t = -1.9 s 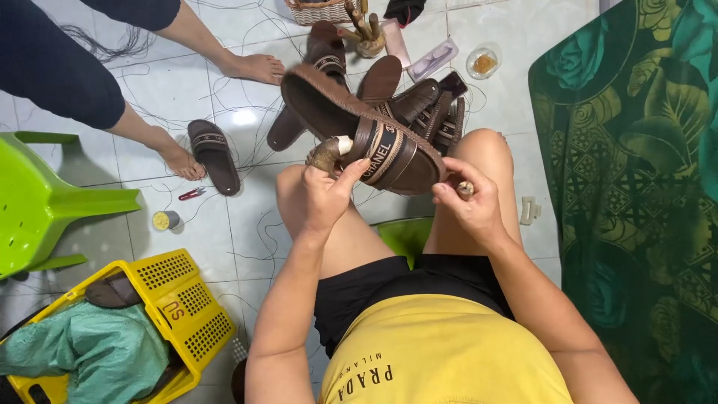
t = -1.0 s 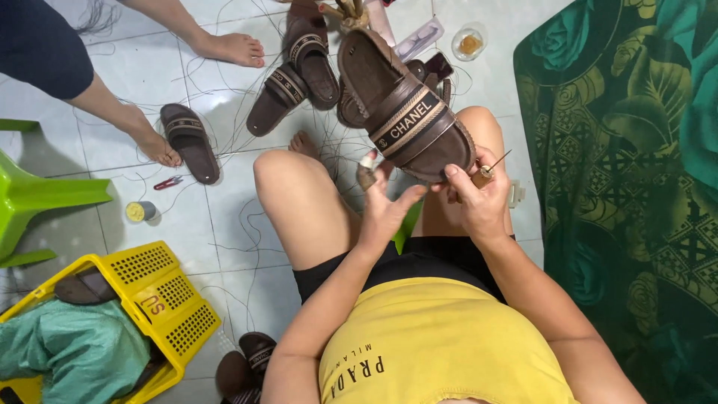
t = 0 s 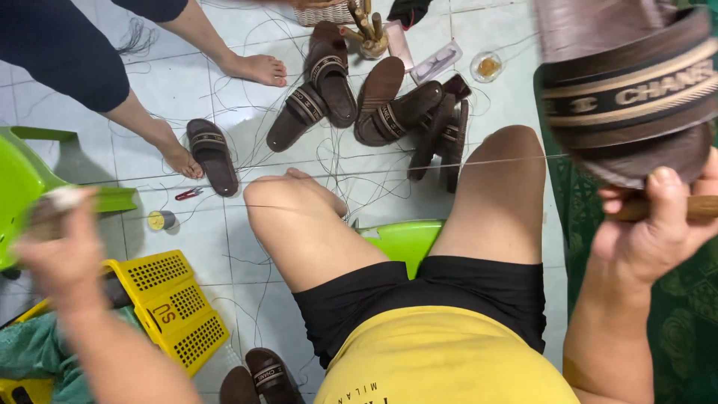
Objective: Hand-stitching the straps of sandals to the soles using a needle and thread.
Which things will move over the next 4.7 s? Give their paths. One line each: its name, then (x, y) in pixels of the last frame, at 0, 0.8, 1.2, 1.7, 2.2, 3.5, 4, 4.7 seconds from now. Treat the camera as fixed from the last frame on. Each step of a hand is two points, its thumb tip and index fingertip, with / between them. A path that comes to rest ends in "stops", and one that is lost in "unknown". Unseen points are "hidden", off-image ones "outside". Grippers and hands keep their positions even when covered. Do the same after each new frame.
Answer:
brown Chanel slide sandal: (626, 84) (471, 243) (457, 257) (471, 256) (452, 235) (470, 244) (443, 227) (439, 203)
wooden-handled stitching awl: (673, 208) (542, 240) (533, 261) (575, 249) (574, 229) (495, 181) (470, 166) (517, 203)
dark stitching thread: (325, 174) (321, 259) (307, 263) (334, 270) (331, 269) (342, 273) (384, 260) (388, 217)
left hand: (86, 195)/(77, 198) (424, 229)/(429, 205) (436, 238)/(451, 221) (396, 258)/(397, 237) (319, 192)/(314, 185) (442, 311)/(449, 314) (327, 280)/(318, 299) (460, 190)/(469, 167)
right hand: (660, 175)/(679, 146) (507, 245)/(498, 210) (497, 265)/(486, 235) (532, 253)/(524, 221) (530, 230)/(526, 199) (489, 204)/(469, 199) (454, 182)/(445, 180) (506, 208)/(500, 180)

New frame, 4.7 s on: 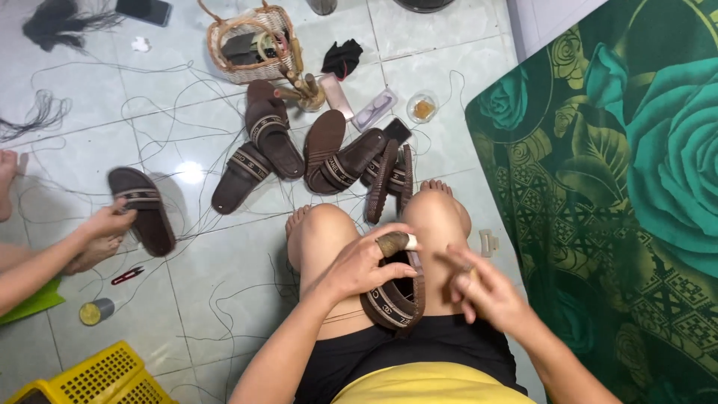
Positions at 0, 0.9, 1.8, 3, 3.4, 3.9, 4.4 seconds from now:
brown Chanel slide sandal: (396, 290) (395, 282) (397, 284) (396, 280) (400, 271) (400, 271) (406, 277)
wooden-handled stitching awl: (469, 273) (449, 286) (454, 283) (449, 283) (443, 281) (446, 284) (446, 291)
dark stitching thread: (342, 318) (342, 318) (342, 318) (342, 318) (319, 317) (327, 317) (321, 314)
left hand: (414, 274)/(419, 247) (414, 264)/(417, 236) (419, 263)/(420, 236) (425, 264)/(420, 234) (410, 297)/(394, 293) (403, 337)/(399, 340) (403, 290)/(396, 279)
right hand: (460, 282)/(450, 247) (451, 306)/(426, 277) (456, 297)/(430, 274) (462, 297)/(427, 275) (463, 292)/(425, 275) (458, 294)/(427, 280) (453, 293)/(427, 285)

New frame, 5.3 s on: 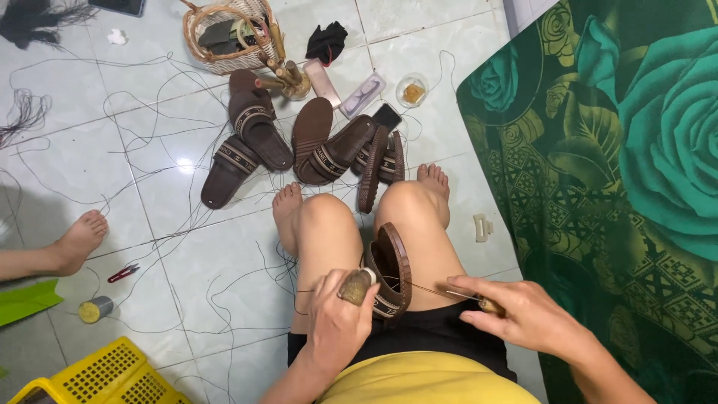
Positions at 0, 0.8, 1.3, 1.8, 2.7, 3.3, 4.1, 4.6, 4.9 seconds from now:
wooden-handled stitching awl: (482, 302) (435, 326) (445, 304) (686, 257) (442, 282) (444, 282) (509, 286) (444, 288) (449, 287)
dark stitching thread: (421, 287) (323, 295) (316, 296) (444, 257) (429, 235) (419, 231) (331, 253) (334, 276) (390, 277)
left hand: (375, 284)/(368, 281) (399, 302)/(388, 318) (378, 291)/(376, 312) (379, 288)/(381, 274) (352, 339)/(351, 339) (409, 156)/(418, 163) (240, 256)/(248, 257) (283, 245)/(266, 226) (408, 268)/(411, 242)
right hand: (465, 318)/(446, 282) (422, 323)/(420, 322) (437, 306)/(422, 301) (712, 224)/(686, 241) (414, 282)/(420, 284) (415, 284)/(421, 286) (505, 289)/(486, 262) (447, 303)/(425, 277) (452, 300)/(426, 273)

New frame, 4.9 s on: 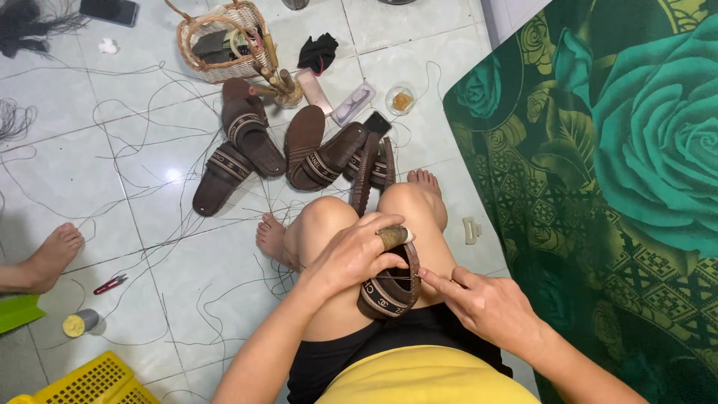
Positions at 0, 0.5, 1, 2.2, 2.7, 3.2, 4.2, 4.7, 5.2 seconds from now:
brown Chanel slide sandal: (392, 281) (391, 277) (388, 276) (391, 264) (392, 266) (396, 270) (392, 267) (392, 267) (398, 272)
wooden-handled stitching awl: (444, 282) (446, 278) (438, 273) (433, 274) (429, 273) (465, 283) (438, 323) (435, 299) hidden
dark stitching thread: (387, 279) (387, 279) (387, 279) (317, 279) (312, 278) (318, 279) (326, 282) (327, 281) (443, 266)
left hand: (405, 264)/(407, 240) (415, 256)/(409, 233) (412, 255)/(409, 234) (392, 301)/(388, 307) (388, 278)/(382, 261) (404, 276)/(395, 259) (411, 299)/(381, 318) (392, 286)/(390, 304) (391, 282)/(390, 274)
right hand: (448, 295)/(422, 269) (462, 291)/(426, 269) (451, 283)/(416, 263) (442, 275)/(412, 266) (439, 273)/(410, 267) (458, 295)/(429, 275) (418, 321)/(415, 315) (439, 304)/(428, 294) unknown

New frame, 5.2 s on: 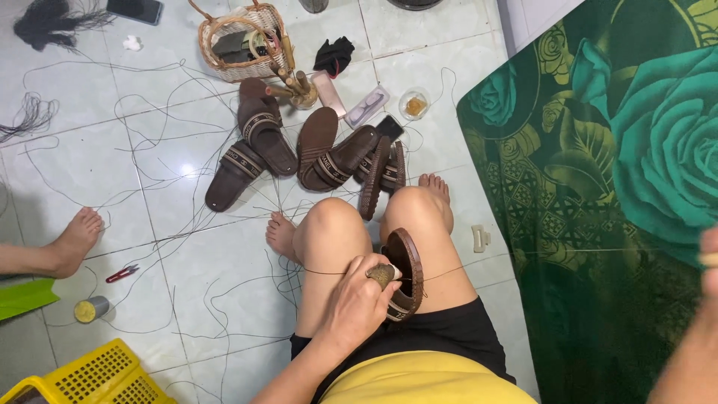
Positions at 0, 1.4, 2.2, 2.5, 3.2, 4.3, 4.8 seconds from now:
wooden-handled stitching awl: hidden (482, 271) (446, 284) (451, 281) (453, 276) (450, 280) (485, 286)
dark stitching thread: (449, 270) (448, 265) (373, 281) (394, 276) (394, 276) (327, 282) (435, 281)
left hand: (396, 283)/(394, 275) (416, 293)/(415, 298) (362, 255)/(359, 233) (413, 260)/(416, 233) (421, 257)/(416, 231) (406, 277)/(413, 273) (419, 281)/(412, 275)

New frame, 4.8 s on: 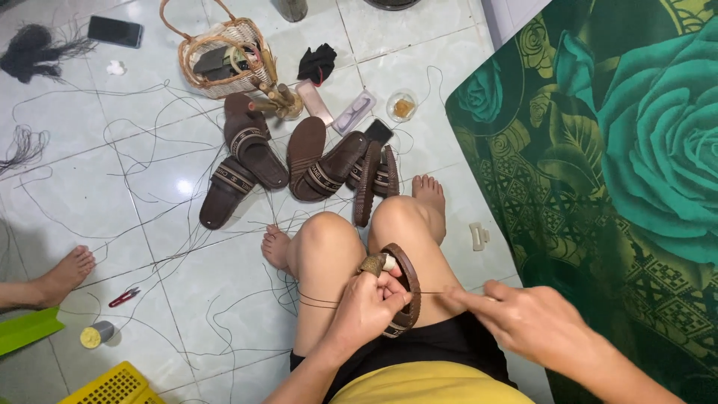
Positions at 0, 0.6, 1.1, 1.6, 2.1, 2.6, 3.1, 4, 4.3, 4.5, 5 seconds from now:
brown Chanel slide sandal: (401, 290) (393, 290) (391, 288) (391, 288) (391, 288) (390, 299) (374, 299) (374, 299) (374, 299) (374, 299) (381, 297)
wooden-handled stitching awl: (476, 296) (452, 314) (432, 316) (529, 263) (427, 312) (651, 242) (440, 284) (457, 294) (470, 303) (443, 298) (443, 290)
dark stitching thread: (426, 293) (321, 306) (322, 307) (319, 311) (315, 309) (438, 282) (424, 262) (434, 284) (312, 284) (316, 287) (384, 290)
left hand: (408, 296)/(401, 290) (396, 310)/(394, 308) (399, 311)/(379, 331) (389, 303)/(385, 325) (388, 297)/(388, 330) (383, 299)/(381, 288) (374, 292)/(378, 280) (392, 315)/(397, 316) (162, 275)/(177, 276) (157, 284)/(144, 285) (395, 273)/(399, 246)
right hand: (477, 317)/(445, 291) (426, 313)/(427, 308) (425, 331)/(424, 316) (512, 279)/(494, 271) (430, 316)/(423, 310) (659, 212)/(662, 176) (419, 291)/(423, 291) (442, 300)/(431, 299) (458, 313)/(440, 287) (445, 308)/(419, 286) (457, 303)/(416, 280)

